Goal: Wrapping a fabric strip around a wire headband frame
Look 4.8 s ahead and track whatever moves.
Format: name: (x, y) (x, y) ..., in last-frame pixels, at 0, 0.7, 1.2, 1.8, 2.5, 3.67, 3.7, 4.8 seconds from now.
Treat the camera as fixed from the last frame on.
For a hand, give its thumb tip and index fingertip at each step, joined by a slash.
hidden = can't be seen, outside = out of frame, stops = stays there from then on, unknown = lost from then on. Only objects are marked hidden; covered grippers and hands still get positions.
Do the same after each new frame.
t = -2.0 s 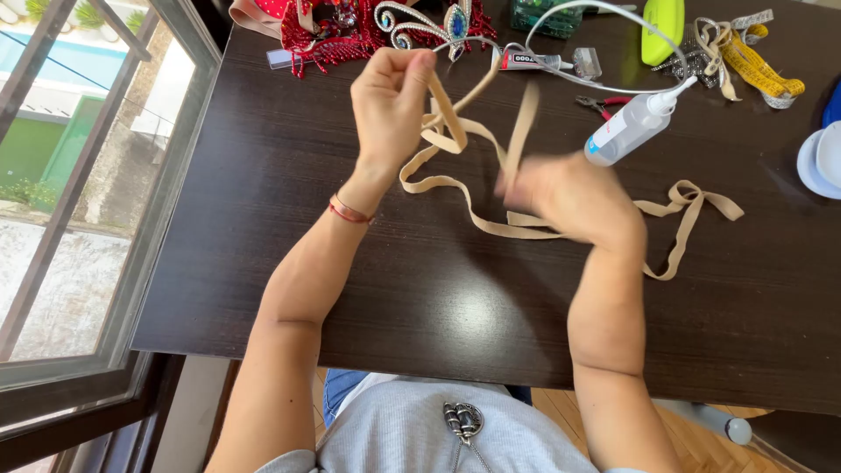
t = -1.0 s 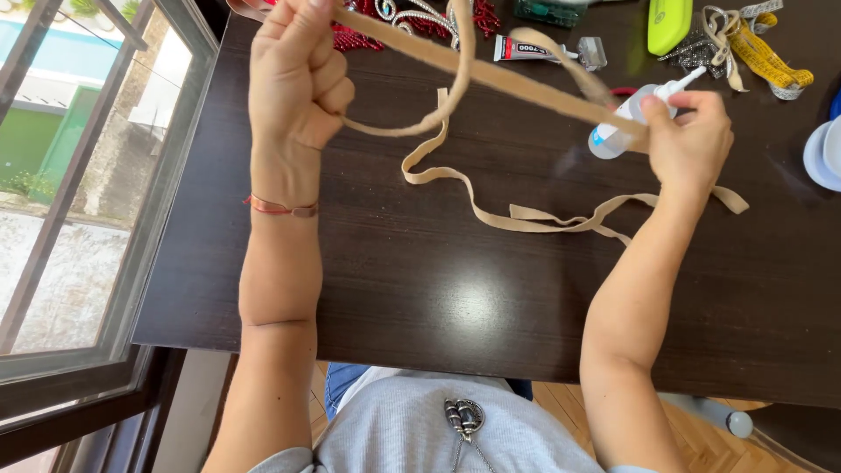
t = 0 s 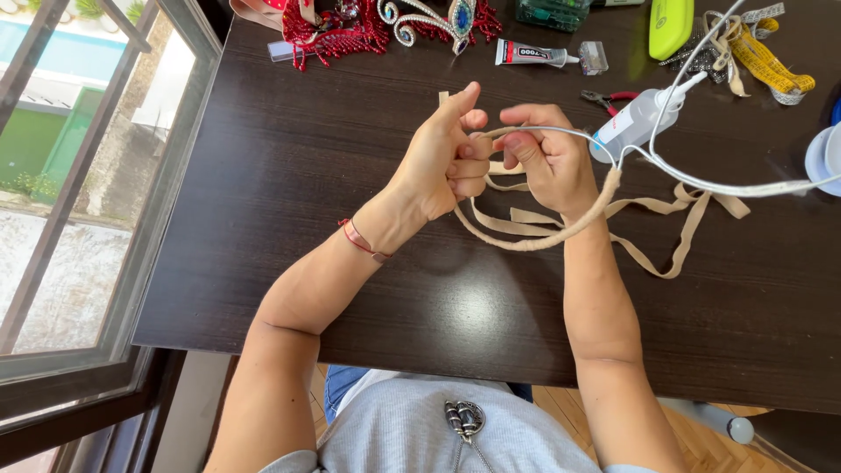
wire headband frame: (631, 150) (592, 101) (568, 62) (616, 169) (590, 103) (579, 117) (580, 119) (501, 34)
beige fabric strip: (506, 171) (522, 148) (467, 136) (513, 208) (536, 196) (562, 150) (562, 150) (436, 146)
left hand: (473, 83)/(477, 121) (525, 192)/(535, 155) (451, 61)/(460, 52) (527, 123)/(524, 126) (439, 59)/(455, 90) (532, 159)/(538, 127) (529, 157)/(537, 127) (415, 39)/(415, 52)
right hand: (514, 136)/(503, 129) (526, 153)/(511, 172) (528, 171)/(509, 136) (501, 149)/(504, 101) (527, 118)/(520, 122) (518, 148)/(512, 157) (517, 150)/(511, 155) (542, 193)/(546, 166)

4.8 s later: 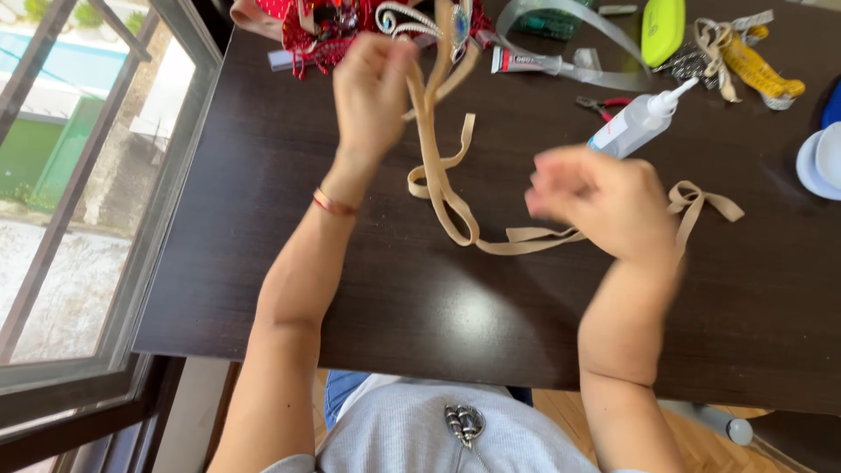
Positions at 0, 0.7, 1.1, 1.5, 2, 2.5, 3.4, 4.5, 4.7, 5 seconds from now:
wire headband frame: (493, 42) (583, 111) (577, 92) (610, 150) (626, 151) (639, 78) (555, 85) (605, 161) (610, 154) (624, 126)
beige fabric strip: (431, 151) (491, 165) (525, 116) (506, 161) (507, 190) (516, 186) (490, 172) (501, 209) (510, 208) (521, 194)
left hand: (409, 47)/(409, 59) (479, 96)/(471, 106) (458, 82)/(454, 88) (494, 115)/(489, 121) (469, 83)/(482, 128) (399, 54)/(444, 91) (460, 76)/(467, 78) (511, 124)/(510, 135) (486, 95)/(496, 119) (451, 68)/(468, 105)
right hand: (535, 196)/(538, 169) (520, 129)/(514, 105) (579, 109)/(571, 99) (534, 142)/(532, 98) (511, 148)/(506, 119) (535, 119)/(529, 121) (540, 143)/(530, 135) (493, 148)/(495, 107) (512, 139)/(509, 108) (524, 121)/(515, 116)

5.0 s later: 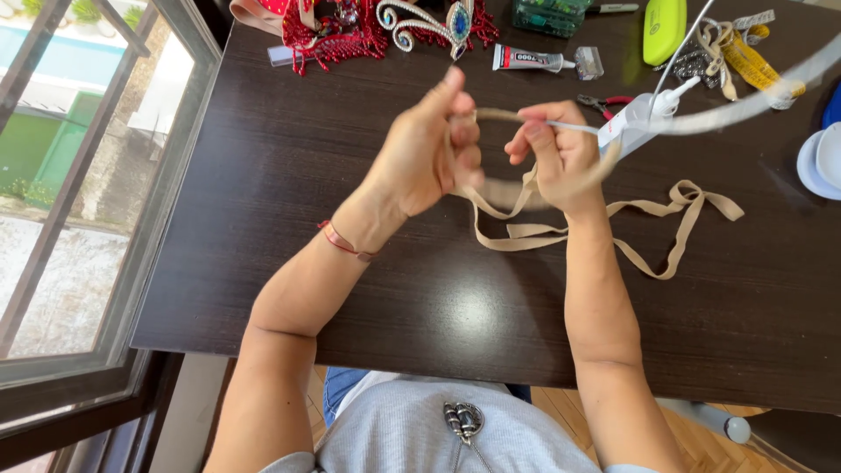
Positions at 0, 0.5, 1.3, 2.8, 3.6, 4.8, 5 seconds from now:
wire headband frame: (628, 127) (583, 119) (595, 139) (569, 125) (533, 69) (438, 20) (501, 41)
beige fabric strip: (523, 194) (504, 217) (505, 176) (540, 144) (529, 162) (525, 163) (463, 214)
left hand: (454, 68)/(470, 105) (525, 189)/(536, 161) (494, 108)/(503, 110) (524, 170)/(525, 148) (456, 76)/(454, 90) (368, 30)/(377, 40) (424, 52)/(424, 62)
right hand: (527, 122)/(518, 116) (534, 152)/(516, 180) (545, 122)/(543, 105) (515, 158)/(516, 168) (574, 163)/(583, 145) (670, 249)/(653, 195) (567, 150)/(561, 141)

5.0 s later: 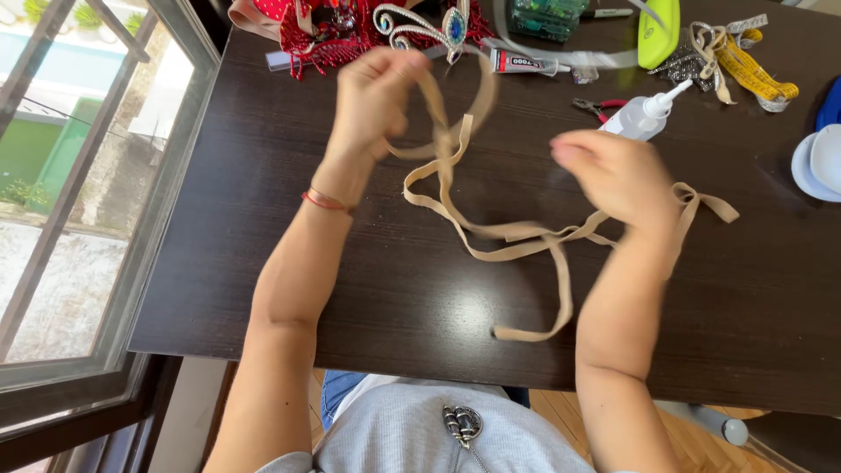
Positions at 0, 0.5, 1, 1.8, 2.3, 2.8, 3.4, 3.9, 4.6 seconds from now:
wire headband frame: (497, 46) (574, 117) (580, 131) (609, 141) (581, 106) (568, 134) (586, 147) (592, 139) (564, 112)
beige fabric strip: (460, 217) (523, 126) (509, 168) (505, 193) (495, 206) (506, 201) (510, 193) (514, 216) (581, 74)
left hand: (421, 57)/(421, 67) (476, 101)/(478, 109) (484, 109)/(481, 119) (455, 74)/(459, 117) (521, 163)/(516, 139) (509, 141)/(516, 140) (505, 129)/(502, 134) (491, 104)/(493, 122) (456, 92)/(440, 85)
right hand: (562, 153)/(556, 144) (570, 120)/(545, 85) (501, 153)/(515, 98) (527, 130)/(519, 125) (510, 160)/(511, 159) (513, 144)/(496, 143) (519, 170)/(519, 99) (510, 142)/(510, 108) (509, 142)/(497, 150)

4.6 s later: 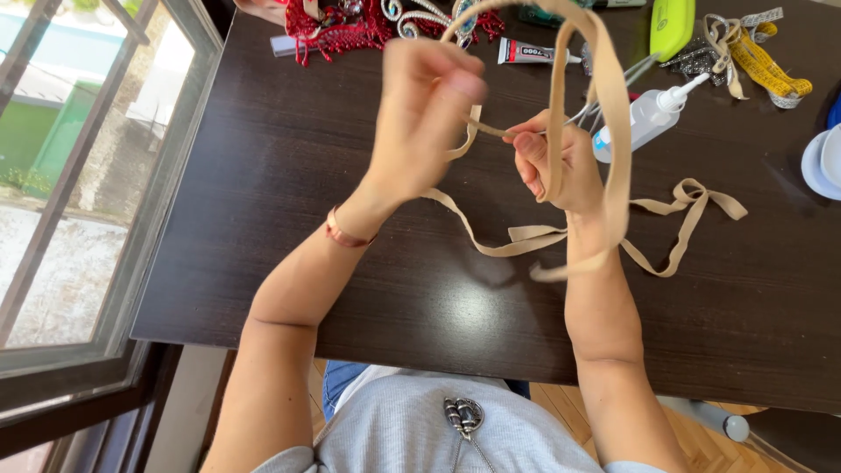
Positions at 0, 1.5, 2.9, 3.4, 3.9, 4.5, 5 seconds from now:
wire headband frame: (578, 105) (536, 91) (575, 130) (483, 30) (587, 148) (605, 129) (591, 122)
beige fabric strip: (598, 66) (520, 138) (503, 167) (555, 101) (498, 197) (500, 182) (503, 208)
left hand: (471, 82)/(455, 74) (499, 116)/(485, 116) (496, 110)/(501, 118) (395, 33)/(404, 39) (522, 126)/(510, 130) (481, 75)/(478, 114) (543, 179)/(544, 134)
right hand: (520, 135)/(507, 143) (548, 137)/(568, 81) (542, 136)/(483, 114) (716, 76)/(744, 68) (492, 172)/(501, 103) (526, 131)/(521, 125) (520, 152)/(515, 160)

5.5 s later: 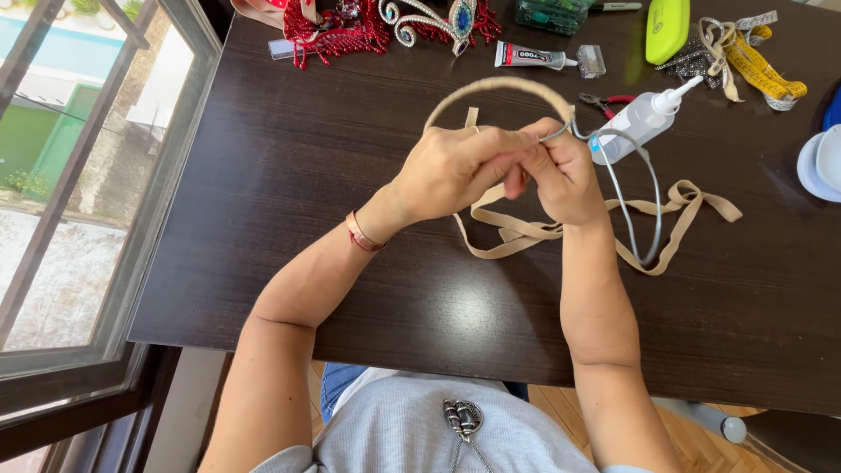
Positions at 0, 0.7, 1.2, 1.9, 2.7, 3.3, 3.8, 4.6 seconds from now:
wire headband frame: (578, 131) (580, 136) (466, 20) (586, 132) (595, 105) (574, 131) (564, 112) (531, 76)
beige fabric strip: (489, 204) (514, 161) (552, 101) (504, 188) (501, 191) (500, 200) (508, 179) (549, 161)
left hand: (514, 156)/(528, 149) (507, 124)/(514, 125) (387, 34)/(396, 33) (492, 99)/(487, 128) (501, 136)/(470, 84) (526, 159)/(539, 127) (494, 113)/(505, 112) (460, 86)/(475, 88)
right hand: (525, 143)/(504, 150) (555, 156)/(490, 106) (721, 87)/(741, 79) (509, 142)/(514, 98) (519, 131)/(521, 135) (521, 141)/(501, 139) (576, 105)/(583, 95) (665, 78)/(696, 57)

